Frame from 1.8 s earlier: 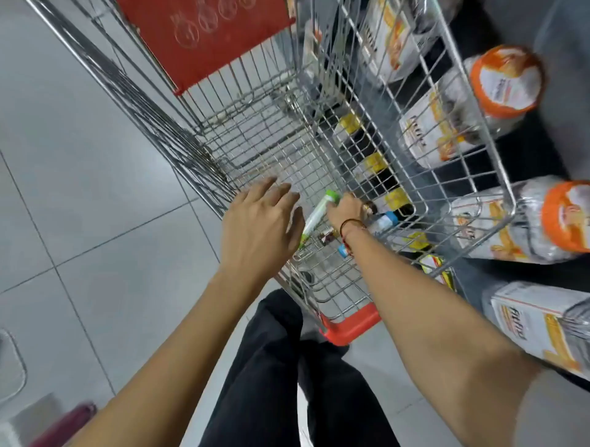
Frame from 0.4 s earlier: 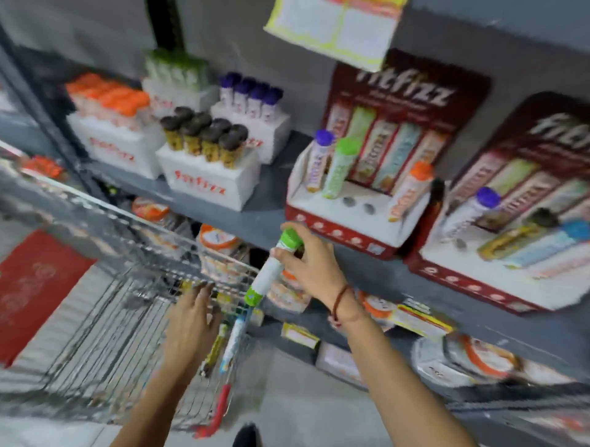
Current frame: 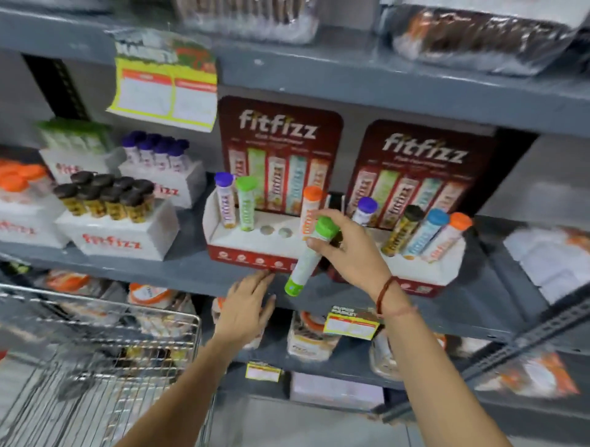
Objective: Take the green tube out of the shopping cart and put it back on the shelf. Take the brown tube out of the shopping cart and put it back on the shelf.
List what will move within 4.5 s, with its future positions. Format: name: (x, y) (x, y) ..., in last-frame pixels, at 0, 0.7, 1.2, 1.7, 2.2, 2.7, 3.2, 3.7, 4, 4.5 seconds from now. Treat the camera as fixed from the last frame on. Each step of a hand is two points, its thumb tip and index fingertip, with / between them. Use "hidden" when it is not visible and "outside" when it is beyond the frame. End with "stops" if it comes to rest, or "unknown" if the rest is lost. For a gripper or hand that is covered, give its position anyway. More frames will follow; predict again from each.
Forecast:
green-capped tube: (310, 257) (356, 253) (394, 233) (394, 226) (386, 231) (378, 225) stops
left hand: (273, 296)/(269, 280) (285, 303)/(278, 285) (338, 317)/(336, 285) (337, 317)/(335, 284) (337, 316)/(336, 284) (245, 304)/(246, 288) outside outside outside outside
right hand: (307, 240)/(311, 215) (347, 231)/(353, 213) (389, 214)/(397, 207) (386, 199)/(410, 201) (376, 209)/(400, 205) (304, 235)/(308, 232) (145, 367)/(151, 366) (149, 414)/(155, 406) (160, 392)/(171, 377) (145, 402)/(152, 385)

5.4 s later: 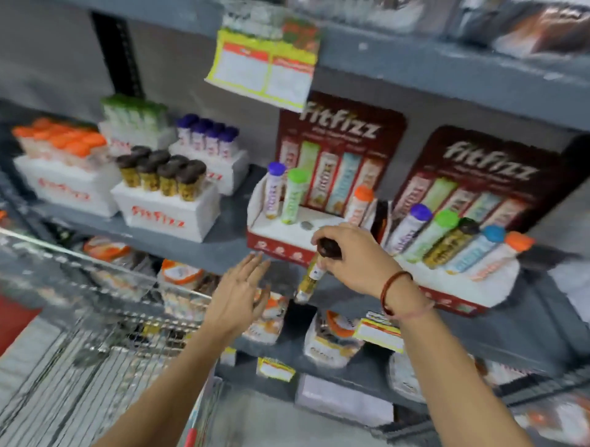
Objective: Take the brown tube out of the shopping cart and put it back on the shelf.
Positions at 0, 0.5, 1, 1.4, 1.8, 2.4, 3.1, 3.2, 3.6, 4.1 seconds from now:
brown tube with dark cap: (314, 272) (370, 255) (346, 227) (343, 227) (338, 217) (328, 213) (320, 201) (320, 200) (317, 201) (312, 204)
left hand: (269, 285)/(265, 264) (309, 292)/(303, 274) (298, 294)/(303, 272) (292, 290)/(296, 266) (286, 288)/(292, 266) (287, 288)/(293, 265) (287, 288)/(292, 264) (287, 289)/(292, 264) (286, 288)/(292, 265) (283, 287)/(289, 271)
right hand: (321, 257)/(309, 239) (374, 222)/(367, 217) (349, 199)/(358, 197) (335, 189)/(364, 189) (344, 190)/(340, 180) (331, 171)/(349, 179) (328, 176)/(336, 178) (326, 174)/(335, 176) (321, 175)/(331, 179) (302, 188)/(320, 182)

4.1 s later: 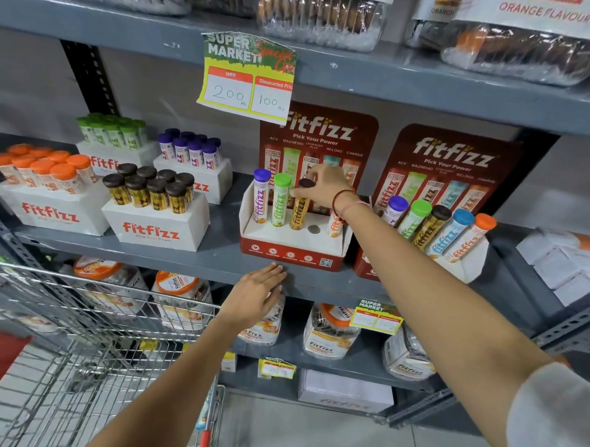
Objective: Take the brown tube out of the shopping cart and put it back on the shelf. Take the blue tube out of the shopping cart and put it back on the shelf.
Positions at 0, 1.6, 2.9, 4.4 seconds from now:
blue-capped tube: (204, 413) (198, 412) (315, 251) (325, 206)
left hand: (280, 286)/(284, 270) (127, 430)/(122, 440) (273, 290)/(276, 268) (288, 298)/(294, 265)
right hand: (290, 191)/(307, 184) (200, 377)/(207, 372) (323, 243)/(311, 223) (318, 194)/(327, 180)

